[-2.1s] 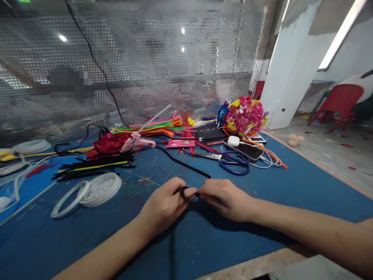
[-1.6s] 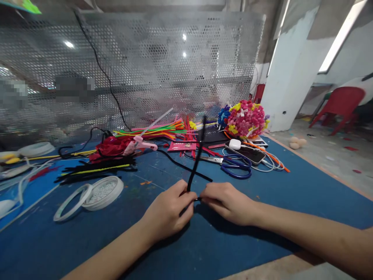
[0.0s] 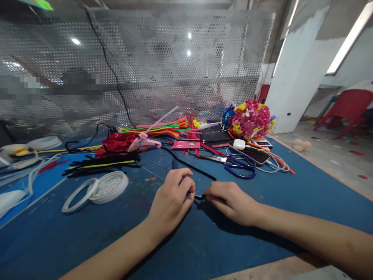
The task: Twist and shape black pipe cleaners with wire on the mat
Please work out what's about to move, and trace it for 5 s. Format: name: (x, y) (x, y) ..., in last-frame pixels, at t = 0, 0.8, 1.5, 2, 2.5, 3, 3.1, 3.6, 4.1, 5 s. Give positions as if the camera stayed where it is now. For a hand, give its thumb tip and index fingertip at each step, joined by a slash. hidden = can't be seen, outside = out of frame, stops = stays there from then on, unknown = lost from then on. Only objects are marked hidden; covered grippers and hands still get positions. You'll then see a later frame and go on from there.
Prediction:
black pipe cleaner with thin wire: (197, 198) (201, 189) (201, 190) (203, 185) (202, 188) (202, 192) (201, 191) (205, 184) (205, 190) (204, 206)
left hand: (192, 192)/(193, 191) (198, 190)/(201, 191) (197, 187)/(198, 191) (201, 189)/(206, 197) (196, 189)/(199, 188) (200, 190)/(202, 193) (199, 189)/(202, 194) (205, 189)/(208, 197) (204, 196)/(203, 194) (206, 205)/(205, 219)
right hand: (209, 198)/(207, 205) (210, 186)/(209, 195) (216, 197)/(215, 205) (214, 179)/(211, 185) (212, 192)/(211, 195) (213, 195)/(211, 200) (213, 198)/(212, 203) (215, 180)/(218, 185) (217, 184)/(217, 192) (219, 214)/(224, 211)

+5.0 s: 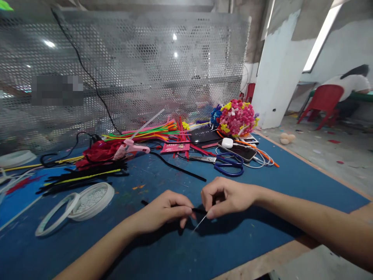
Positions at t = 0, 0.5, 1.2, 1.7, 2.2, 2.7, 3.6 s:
black pipe cleaner with thin wire: (196, 210) (195, 187) (198, 192) (205, 207) (197, 192) (186, 177) (149, 194)
white earbud case: (227, 143) (227, 143) (227, 143) (227, 143) (227, 142) (230, 142) (228, 134)
left hand: (195, 210)/(195, 224) (191, 193)/(194, 200) (197, 202)/(196, 212) (197, 209)/(200, 210) (188, 196)/(193, 195) (181, 181)/(187, 176) (231, 137)/(229, 135)
right hand: (206, 218)/(212, 215) (206, 184)/(207, 194) (198, 187)/(205, 189) (230, 131)/(220, 135) (235, 129)/(221, 134) (225, 147)/(226, 139) (230, 122)/(228, 134)

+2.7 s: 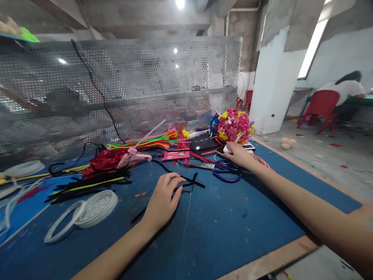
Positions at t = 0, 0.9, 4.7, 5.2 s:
black pipe cleaner with thin wire: (186, 184) (152, 201) (152, 201) (191, 196)
white earbud case: (227, 149) (226, 142) stops
black pipe cleaner: (174, 174) (174, 174) (174, 174) (181, 172)
left hand: (181, 187)/(187, 183) (229, 145)/(227, 143) unknown
right hand: (223, 154)/(224, 146) (227, 130)/(226, 141) (216, 138)/(214, 139) (194, 184)/(191, 187)

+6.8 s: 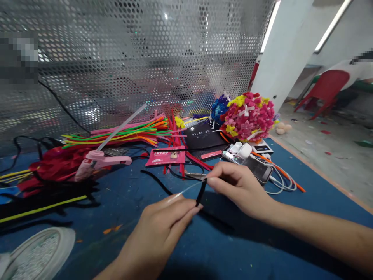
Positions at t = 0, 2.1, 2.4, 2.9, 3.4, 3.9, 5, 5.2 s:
white earbud case: (241, 150) (244, 150) (248, 148) (249, 144) (251, 143) (250, 141) (243, 140) (245, 147)
white earbud: hidden (259, 125) (249, 131) (254, 137) hidden hidden hidden hidden
left hand: (194, 207)/(201, 217) (253, 147)/(231, 144) (249, 154)/(239, 146) (253, 153)/(251, 141) (255, 151)/(253, 142) (255, 149)/(254, 139) (196, 204)/(201, 197) (189, 202)/(195, 201)
right hand: (209, 182)/(207, 188) (264, 121)/(257, 126) (253, 133)/(250, 134) (259, 143)/(257, 145) (258, 142)/(260, 140) (258, 141)/(260, 143) (238, 141)/(234, 138) (223, 162)/(222, 163)

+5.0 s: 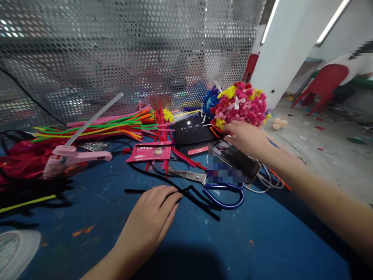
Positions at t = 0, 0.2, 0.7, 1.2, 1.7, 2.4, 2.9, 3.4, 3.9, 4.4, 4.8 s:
black pipe cleaner with thin wire: (182, 191) (176, 201) (180, 203) (178, 207) (140, 204) (154, 183) (154, 177) (150, 210) (152, 193) (142, 208) (134, 207)
left hand: (173, 207)/(181, 199) (166, 205)/(174, 203) (175, 214)/(179, 202) (170, 217)/(174, 211) (133, 205)/(139, 219) (147, 182)/(156, 187) (156, 190)/(156, 210) (134, 218)/(151, 219) (124, 242)/(156, 212) (137, 230)/(149, 242) (102, 243)/(139, 219)
right hand: (226, 137)/(223, 134) (207, 161)/(206, 162) (191, 198)/(191, 198) (183, 211)/(181, 214) (134, 218)/(148, 214) (164, 192)/(160, 198) (150, 177)/(161, 177) (166, 230)/(158, 238) (160, 184)/(151, 192) unknown

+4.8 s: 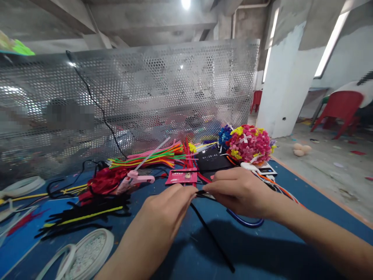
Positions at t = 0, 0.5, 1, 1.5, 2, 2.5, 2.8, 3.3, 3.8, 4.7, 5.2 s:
black pipe cleaner with thin wire: (200, 192) (206, 184) (213, 217) (210, 186) (208, 197) (205, 204) (204, 183) (204, 193) (206, 202) (211, 199) (210, 196)
left hand: (193, 202)/(203, 197) (211, 188)/(214, 204) (206, 215)/(212, 223) (202, 200)/(209, 197) (202, 204)/(209, 212) (191, 203)/(202, 199) (196, 195)/(201, 204) (192, 194)/(199, 194) (196, 194)/(201, 198) stops
right hand: (213, 191)/(204, 197) (211, 177)/(207, 181) (221, 220)/(219, 228) (217, 177)/(208, 180) (216, 197)/(219, 199) (216, 213)/(217, 221) (214, 177)/(210, 177) (216, 200)/(214, 202) (214, 209)/(213, 216) (234, 151)/(232, 163) (250, 146)/(242, 164)

